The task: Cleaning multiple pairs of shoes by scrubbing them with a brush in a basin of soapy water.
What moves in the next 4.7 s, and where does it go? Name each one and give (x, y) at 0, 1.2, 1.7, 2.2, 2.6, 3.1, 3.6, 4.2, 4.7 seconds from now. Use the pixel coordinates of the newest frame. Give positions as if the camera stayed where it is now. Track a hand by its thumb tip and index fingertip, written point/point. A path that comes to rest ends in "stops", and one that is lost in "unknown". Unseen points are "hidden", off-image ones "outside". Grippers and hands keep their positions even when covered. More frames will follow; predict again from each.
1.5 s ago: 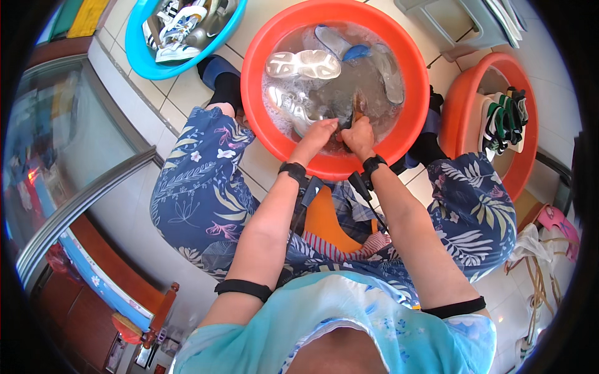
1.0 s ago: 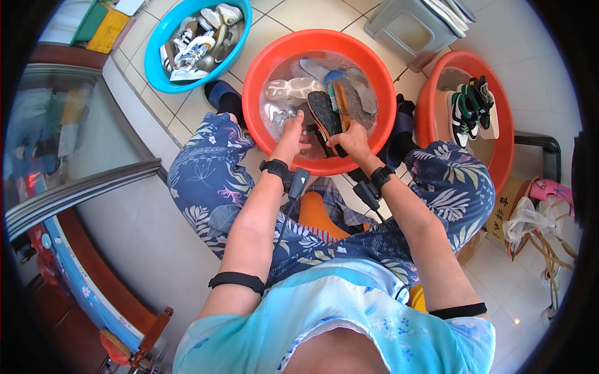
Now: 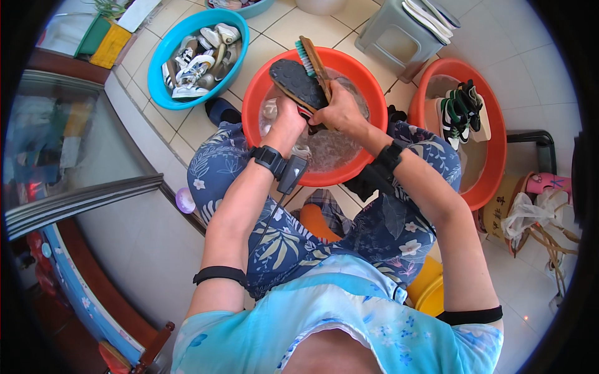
black sneaker with tan sole edge: (298, 87) (293, 91) (290, 95) (291, 95) (302, 83) (290, 85) (291, 86) (330, 75) (314, 79)
wooden scrub brush: (314, 65) (305, 69) (296, 72) (299, 71) (315, 53) (300, 57) (302, 59) (357, 55) (333, 53)
left hand: (281, 73)/(303, 72) (255, 65)/(283, 66) (265, 68)/(279, 63) (266, 68)/(277, 71) (282, 73)/(300, 73) (286, 74)/(297, 73) (293, 77)/(304, 76) (301, 74)/(312, 86) (294, 78)/(309, 79)
right hand: (314, 118)/(324, 89) (313, 123)/(321, 95) (310, 127)/(317, 103) (312, 122)/(320, 102) (311, 106)/(315, 86) (302, 107)/(312, 94) (303, 108)/(314, 97) (328, 77)/(332, 77) (305, 84)/(314, 91)

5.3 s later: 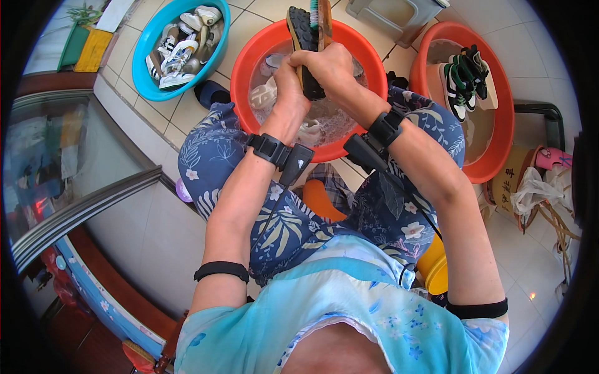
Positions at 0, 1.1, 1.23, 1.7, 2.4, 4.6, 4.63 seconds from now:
black sneaker with tan sole edge: (305, 51) (298, 55) (297, 56) (293, 60) (291, 63) (322, 40) (322, 40)
wooden scrub brush: (322, 21) (311, 21) (307, 20) (302, 21) (298, 23) (353, 15) (353, 16)
left hand: (293, 53)/(311, 50) (277, 47)/(299, 43) (275, 46)/(298, 43) (281, 49)/(298, 42) (283, 50)/(299, 45) (294, 45)/(306, 50) (297, 45)/(310, 51)
right hand: (295, 58)/(313, 63) (300, 67)/(309, 64) (295, 69)/(306, 65) (294, 75)/(306, 70) (295, 76)/(302, 69) (325, 34)/(331, 40) (324, 35)/(330, 41)

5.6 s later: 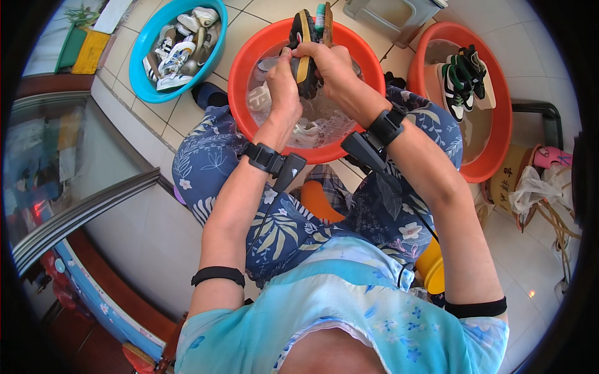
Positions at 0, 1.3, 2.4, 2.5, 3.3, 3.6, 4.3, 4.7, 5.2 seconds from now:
black sneaker with tan sole edge: (303, 54) (306, 49) (318, 59) (317, 59) (325, 63) (318, 78) (289, 79) (295, 73) (302, 66)
wooden scrub brush: (325, 23) (355, 18) (362, 22) (360, 20) (352, 10) (329, 14) (277, 44) (265, 48) (330, 38)
left hand: (283, 50)/(298, 51) (282, 52)/(278, 54) (277, 57)/(271, 57) (273, 55)/(269, 55) (280, 63)/(286, 60) (288, 55)/(302, 62) (278, 60)/(298, 59) (279, 65)/(297, 65) (271, 45)/(283, 44)
right hand: (299, 50)/(304, 56) (344, 36)/(350, 40) (350, 36)/(349, 48) (349, 35)/(349, 47) (347, 37)/(348, 50) (334, 50)/(339, 59) (291, 87)/(304, 78) (282, 92)/(299, 82) (317, 54)/(328, 70)

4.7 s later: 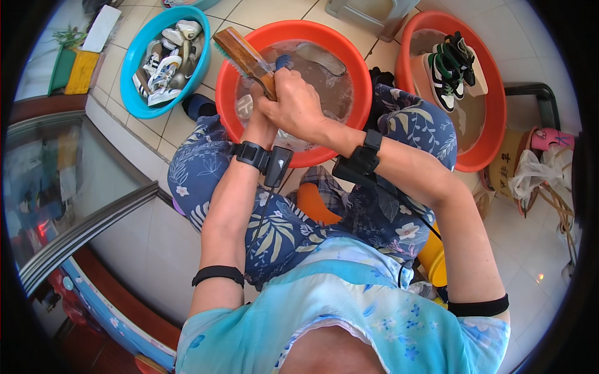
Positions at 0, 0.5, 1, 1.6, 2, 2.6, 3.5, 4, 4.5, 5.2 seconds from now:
black sneaker with tan sole edge: (277, 79) (283, 71) (274, 74) (260, 74) (272, 73) (267, 74) (268, 76) (266, 76) (301, 67) (506, 80)
wooden scrub brush: (244, 58) (307, 41) (293, 52) (274, 51) (286, 47) (282, 52) (282, 52) (282, 52) (319, 29) (521, 101)
left hand: (261, 72)/(280, 70) (251, 53)/(264, 51) (246, 51)/(262, 49) (238, 57)/(251, 55) (242, 53)/(254, 51) (258, 51)/(262, 53) (259, 54)/(263, 56) (259, 56)/(263, 58) (282, 42)/(297, 45) (278, 91)/(283, 91)
right hand: (265, 99)/(281, 88) (294, 59)/(309, 73) (290, 96)/(299, 79) (279, 103)/(299, 77) (288, 77)/(297, 80) (283, 84)/(290, 85) (279, 86)/(287, 86) (277, 88)/(287, 82) (323, 71)/(334, 62) (506, 97)/(508, 102)

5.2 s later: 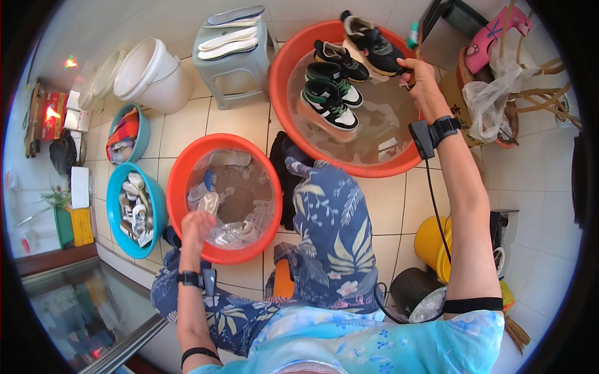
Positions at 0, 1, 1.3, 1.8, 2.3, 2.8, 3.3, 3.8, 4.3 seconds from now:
black sneaker with tan sole edge: (374, 45) (365, 50) (357, 45) stops
wooden scrub brush: (415, 45) (393, 56) (406, 65) (309, 54) (242, 113) (235, 174) (230, 222) (230, 212) (241, 196)
white sneaker with blue trim: (208, 205) (208, 205) (208, 205) (205, 208) (208, 211) (220, 213) (233, 234) (232, 227) (228, 224)
left hand: (200, 213)/(204, 212) (230, 239)/(233, 239) (228, 237)/(228, 234) (226, 219)/(214, 211) (230, 227)/(211, 215) (234, 218)/(224, 215) (229, 226)/(240, 225) (231, 227)/(240, 226) (234, 224)/(232, 225)
right hand: (397, 59)/(404, 61) (384, 66)/(388, 68) (394, 73)/(395, 77) (327, 79)/(330, 74) (265, 124)/(271, 112) (244, 183)/(246, 169) (235, 226)/(237, 215) (237, 218)/(239, 212) (243, 203)/(246, 197)

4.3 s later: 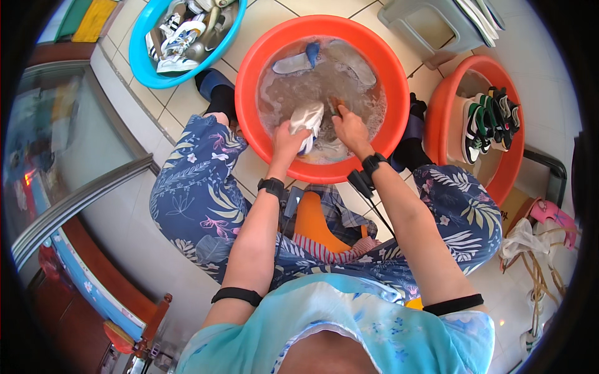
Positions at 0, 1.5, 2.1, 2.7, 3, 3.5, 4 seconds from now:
wooden scrub brush: (337, 108) (321, 110) (343, 103) (330, 114) (327, 107) (362, 104) (358, 137)
white sneaker with blue trim: (306, 125) (316, 112) (320, 104) (335, 109) (333, 100) (316, 96) (316, 96)
grey insole with blue heel: (297, 60) (297, 60) (297, 60) (297, 60) (297, 60) (300, 62) (289, 95)
left hand: (306, 128)/(298, 125) (307, 138)/(300, 122) (308, 125)/(310, 113) (313, 134)/(313, 112) (310, 124)/(308, 111) (297, 92)/(294, 82) (287, 114)/(285, 114)
right hand: (336, 117)/(338, 112) (326, 133)/(327, 117) (344, 126)/(348, 109) (333, 133)/(334, 117) (327, 121)/(328, 106) (358, 124)/(372, 113) (352, 93)/(357, 85)

